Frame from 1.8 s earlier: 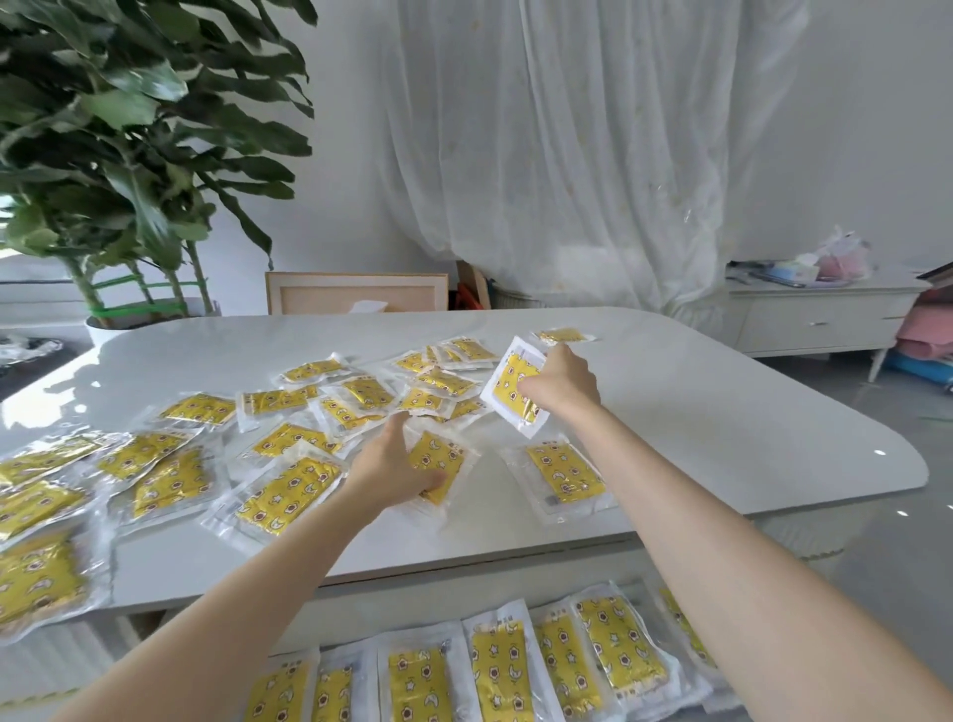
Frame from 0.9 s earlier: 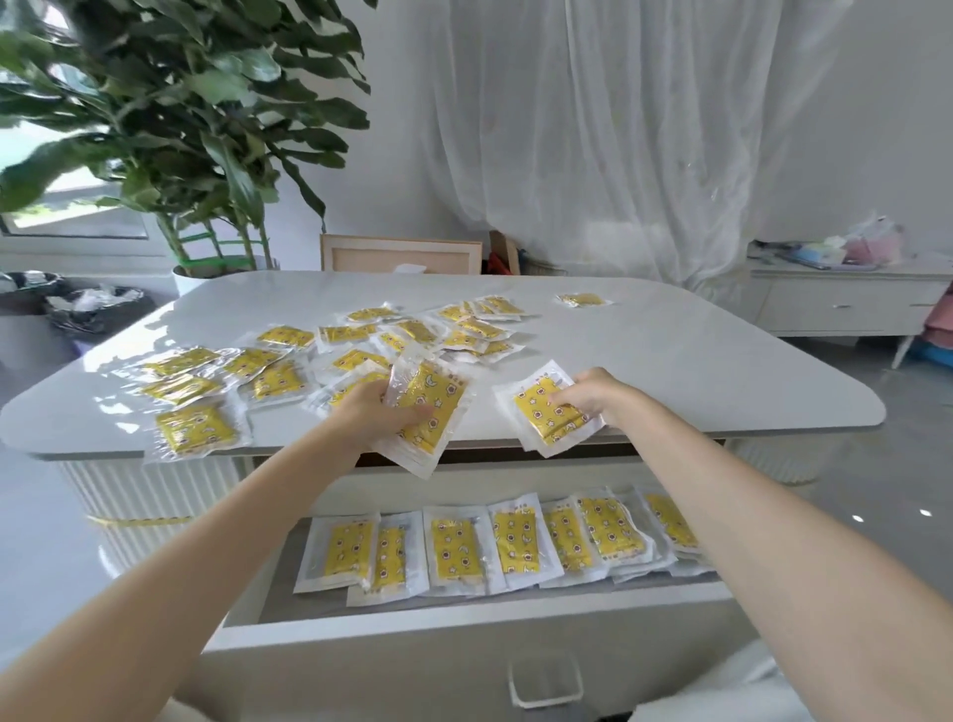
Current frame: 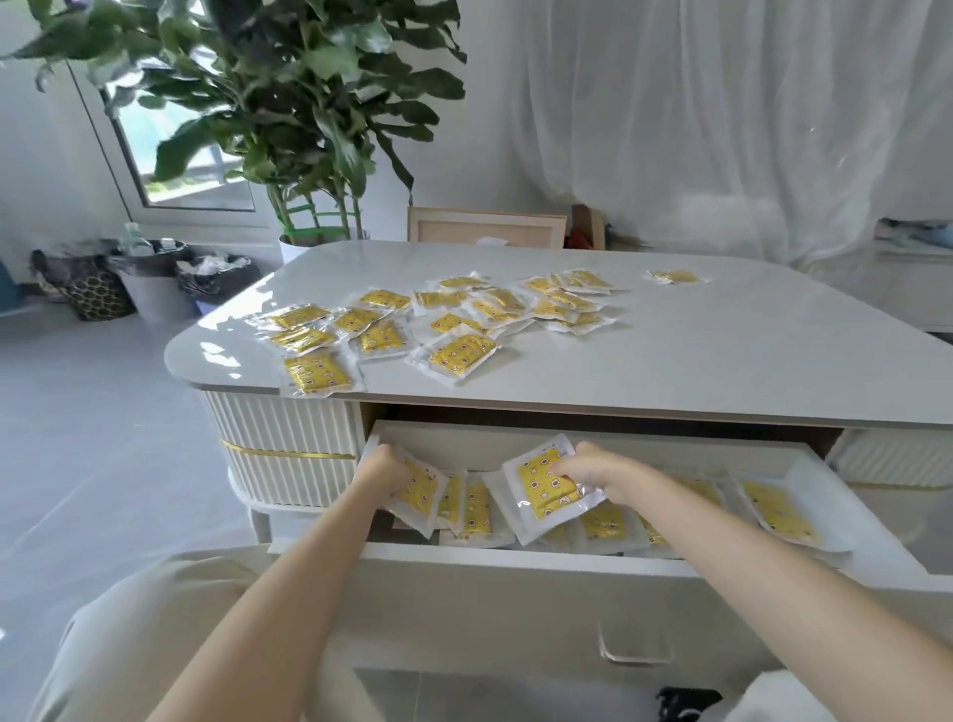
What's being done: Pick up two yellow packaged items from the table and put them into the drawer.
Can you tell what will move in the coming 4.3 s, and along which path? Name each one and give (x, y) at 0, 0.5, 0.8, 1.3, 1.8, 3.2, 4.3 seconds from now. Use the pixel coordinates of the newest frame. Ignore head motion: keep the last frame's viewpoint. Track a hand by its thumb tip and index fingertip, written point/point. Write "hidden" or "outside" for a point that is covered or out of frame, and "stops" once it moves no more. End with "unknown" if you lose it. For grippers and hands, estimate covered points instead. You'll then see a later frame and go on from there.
yellow packet in clear wrapper: (548, 484) (542, 488) (528, 488) (536, 488) (568, 503) (566, 511) (566, 511)
yellow packet in clear wrapper: (514, 503) (505, 507) (492, 500) hidden hidden hidden hidden
left hand: (400, 466)/(395, 455) (417, 489)/(443, 448) (417, 536)/(455, 480) (460, 525)/(487, 473) (491, 547)/(525, 490) (437, 386)/(440, 362) (325, 376)/(314, 334)
right hand: (555, 469)/(557, 473) (551, 477)/(552, 476) (537, 477)/(536, 479) (554, 477)/(556, 477) (608, 481)/(608, 465) (505, 369)/(491, 361) (443, 362)/(467, 354)

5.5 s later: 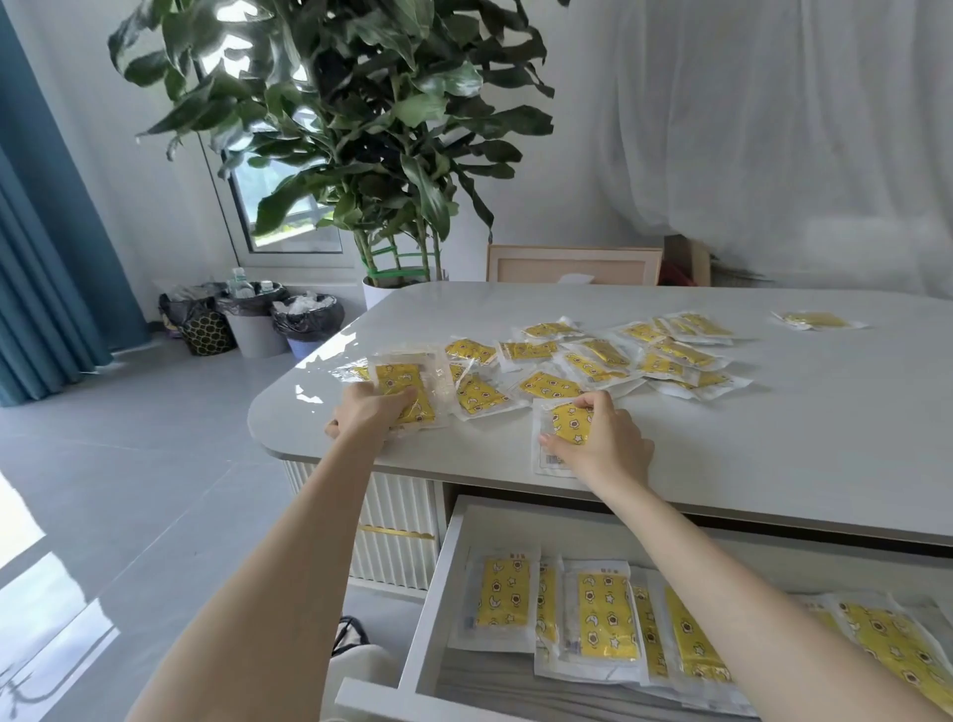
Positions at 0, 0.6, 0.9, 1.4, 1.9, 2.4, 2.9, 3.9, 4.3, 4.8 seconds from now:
yellow packet in clear wrapper: (402, 395) (470, 390) (536, 467) (570, 587) (510, 578) (529, 575) (512, 574) (503, 610) (506, 602) (511, 605)
yellow packet in clear wrapper: hidden (510, 336) (590, 447) (630, 608) (549, 595) (573, 589) (580, 577) (584, 590) (572, 597) (571, 609)
yellow packet in clear wrapper: (570, 427) (594, 431) (658, 464) (749, 616) (666, 598) (670, 612) (665, 602) stops
left hand: (424, 383)/(399, 402) (488, 383)/(469, 375) (563, 469)/(537, 459) (591, 600)/(569, 577) (520, 589)/(503, 573) (539, 585)/(531, 588) (514, 556)/(515, 573) (464, 666)/(530, 566) (500, 661)/(505, 550) (508, 672)/(525, 548)
right hand: (541, 429)/(578, 404) (594, 428)/(633, 387) (656, 458)/(662, 450) (780, 622)/(763, 608) (701, 623)/(699, 579) (660, 579)/(666, 565) (599, 589)/(601, 581) (620, 607)/(623, 576) (613, 616)/(616, 579) (601, 691)/(563, 590)

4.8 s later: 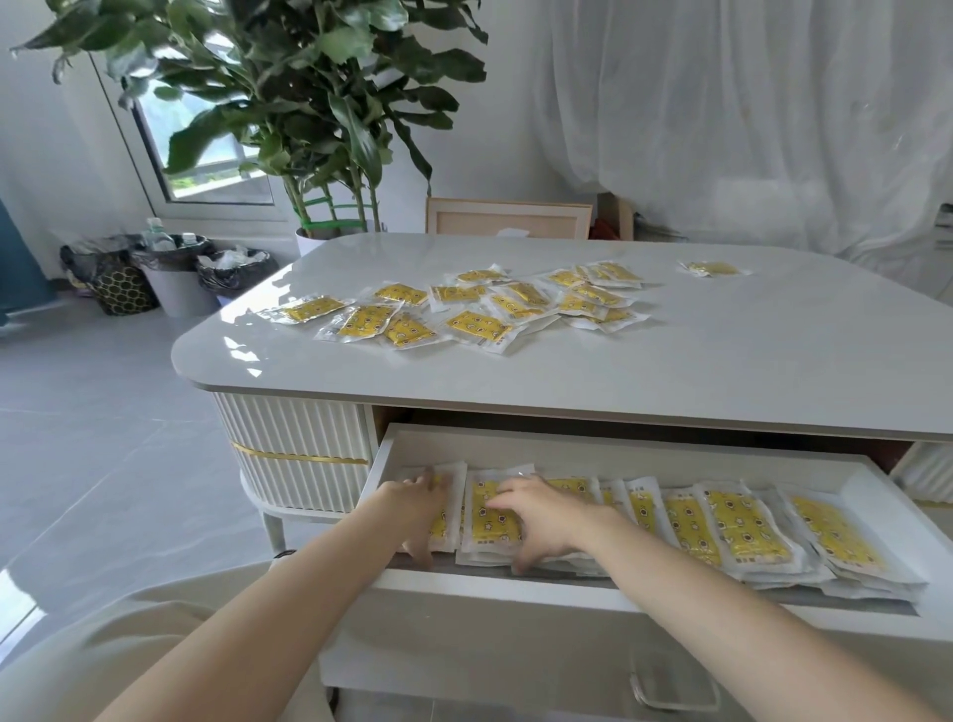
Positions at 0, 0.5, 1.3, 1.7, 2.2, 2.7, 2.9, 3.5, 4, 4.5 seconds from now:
yellow packet in clear wrapper: (408, 330) (408, 330) (408, 330) (408, 330) (408, 330) (408, 330) (408, 330) (416, 349) (442, 357) (509, 390)
yellow packet in clear wrapper: (478, 326) (478, 326) (478, 326) (478, 326) (470, 333) (483, 334) (440, 314) (418, 336) (443, 342) (506, 365)
yellow packet in clear wrapper: (366, 322) (366, 322) (366, 322) (373, 320) (382, 317) (374, 336) (360, 326) (341, 319) (357, 331) (395, 349)
left hand: (433, 562)/(450, 465) (436, 563)/(439, 470) (428, 354)/(431, 323) (422, 328)/(407, 297) (414, 324)/(411, 330) (398, 347)/(365, 305) (365, 326)/(326, 288) (333, 306)/(316, 311) (341, 316)/(329, 325) (387, 326)/(367, 321)
right hand: (509, 567)/(483, 495) (507, 555)/(475, 486) (526, 369)/(514, 354) (491, 350)/(492, 310) (465, 326)/(482, 336) (466, 348)/(484, 302) (423, 318)/(469, 287) (414, 345)/(440, 324) (432, 354)/(470, 315) (486, 377)/(515, 364)

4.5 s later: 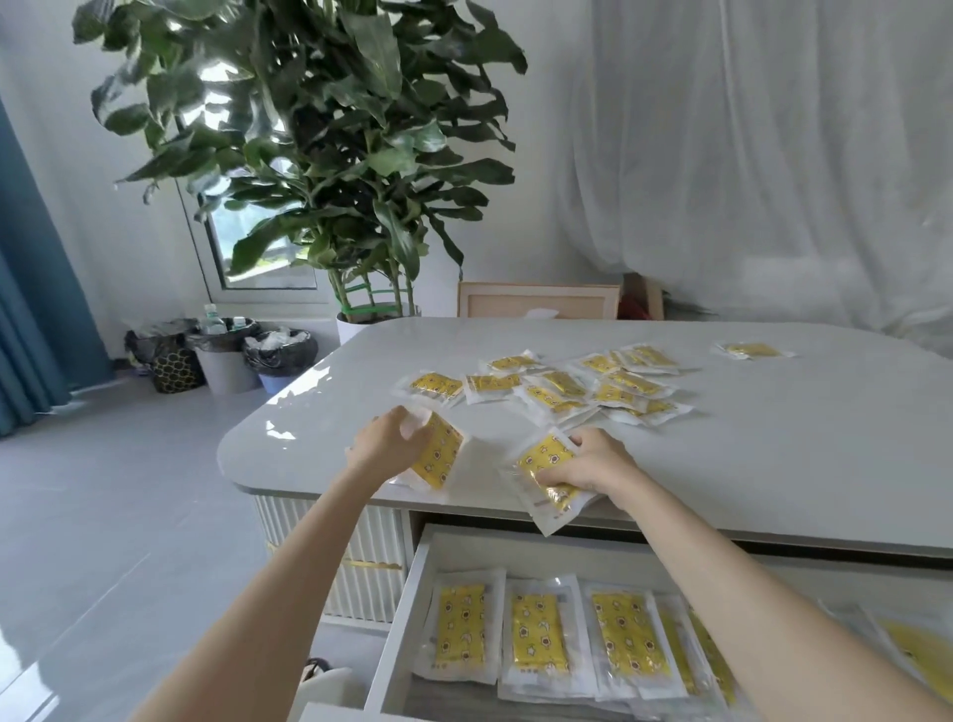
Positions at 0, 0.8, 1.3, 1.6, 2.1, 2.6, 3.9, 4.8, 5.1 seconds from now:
yellow packet in clear wrapper: (555, 503) (568, 530) (758, 712) (803, 705) (799, 679) (804, 683) hidden hidden hidden
yellow packet in clear wrapper: (548, 466) (558, 484) (691, 617) (751, 628) (762, 608) (763, 610) hidden hidden hidden
yellow packet in clear wrapper: (435, 450) (489, 469) (552, 603) (557, 633) (560, 618) stops
yellow packet in clear wrapper: hidden hidden hidden hidden hidden (475, 594) (464, 620) stops
left hand: (427, 425)/(407, 418) (483, 448)/(451, 455) (555, 568)/(515, 568) (559, 610)/(529, 607) (554, 601)/(517, 576) (472, 575)/(448, 561) (539, 708)/(558, 581) (559, 648)/(568, 586) (545, 504)/(551, 492)
right hand: (528, 481)/(557, 463) (537, 496)/(574, 470) (686, 643)/(689, 633) (753, 659)/(764, 635) (771, 633)/(804, 597) (782, 634)/(794, 608) (657, 642)/(627, 581) (649, 621)/(634, 587) (648, 484)/(630, 463)

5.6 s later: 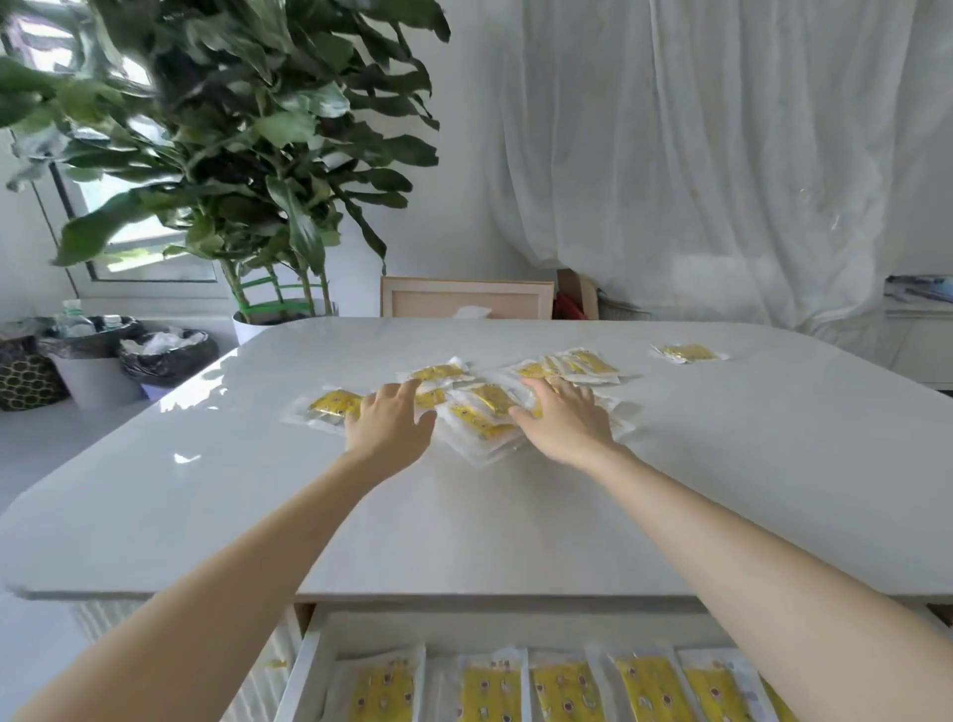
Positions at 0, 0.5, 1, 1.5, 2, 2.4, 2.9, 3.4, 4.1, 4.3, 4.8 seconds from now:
yellow packet in clear wrapper: (337, 403) (340, 401) (339, 442) (376, 519) (356, 525) (347, 483) (370, 453) (385, 436) (368, 456) (367, 457) (383, 462)
yellow packet in clear wrapper: (490, 397) (480, 397) (497, 449) (510, 466) (494, 467) (481, 397) (391, 439) (409, 438) (396, 449) (397, 453) (422, 454)
yellow packet in clear wrapper: (476, 421) (465, 419) (487, 493) (502, 518) (513, 524) (513, 524) (513, 524) (513, 524) (506, 492) (507, 479) (521, 447)
yellow packet in clear wrapper: (427, 399) (418, 400) (432, 449) (451, 468) stops
yellow packet in clear wrapper: (484, 448) (478, 448) (510, 533) (546, 555) (554, 538) stops
small pile of yellow packets: (593, 405) (564, 404) (600, 451) (606, 457) stops
left hand: (431, 409)/(417, 375) (421, 414)/(409, 393) (436, 480)/(423, 439) (394, 517)/(380, 469) (381, 522)/(334, 466) (341, 461)/(364, 436) (351, 402)/(409, 433) (407, 455)/(359, 400) (400, 460)/(386, 452) (401, 466)/(387, 452) (420, 463)/(401, 442)
right hand: (514, 404)/(525, 375) (467, 408)/(486, 389) (496, 471)/(505, 451) (504, 487)/(518, 458) (496, 467)/(503, 485) (504, 389)/(495, 407) (397, 432)/(377, 446) (434, 449)/(451, 441) (482, 520)/(534, 499) (483, 518)/(531, 466) (506, 456)/(545, 406)

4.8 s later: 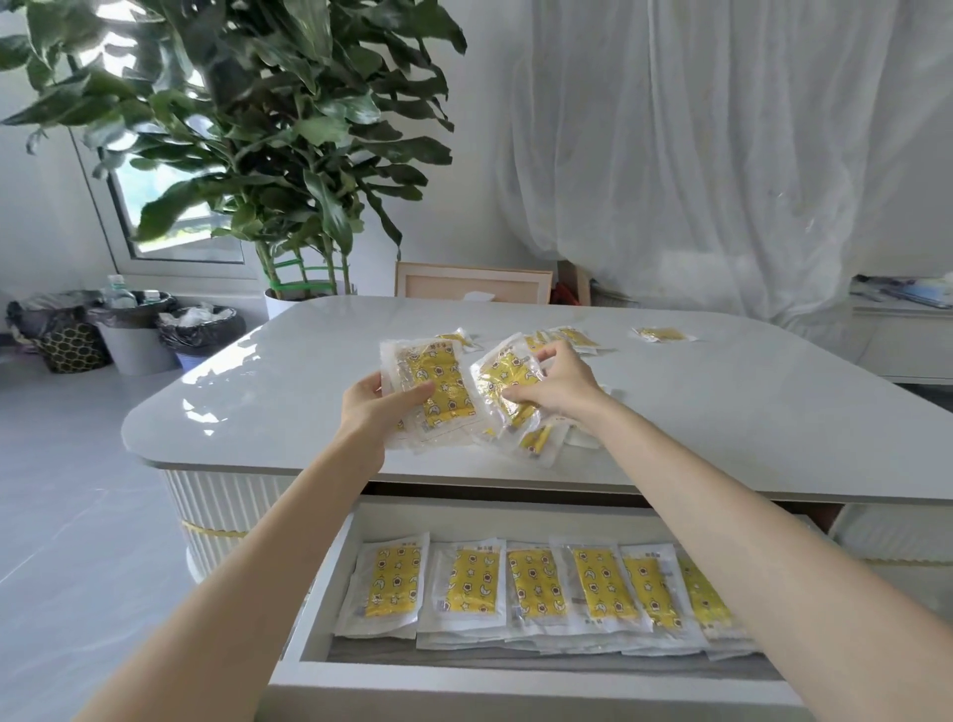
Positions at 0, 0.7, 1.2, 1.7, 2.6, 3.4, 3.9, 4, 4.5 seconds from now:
yellow packet in clear wrapper: (410, 387) (584, 526) (654, 570) (638, 564) (621, 552) (637, 571) (655, 593) stops
yellow packet in clear wrapper: (438, 383) (618, 536) (684, 577) (668, 570) (659, 564) (745, 576) (721, 588) (732, 590) (745, 587)
yellow packet in clear wrapper: (511, 381) (726, 571) (780, 563) (784, 591) hidden hidden hidden hidden hidden
left hand: (437, 387)/(422, 375) (615, 529)/(601, 514) (687, 577)/(655, 566) (670, 566)/(637, 553) (680, 558)/(637, 548) (627, 579)/(632, 564) (671, 650)/(672, 564) (660, 654)/(675, 580) (672, 652)/(671, 570)
right hand: (500, 391)/(532, 358) (732, 570)/(726, 557) (791, 571)/(797, 566) (778, 592)/(748, 555) (672, 572)/(684, 570) (786, 574)/(789, 566) (725, 628)/(689, 548) (746, 650)/(695, 558) (761, 608)/(705, 555)

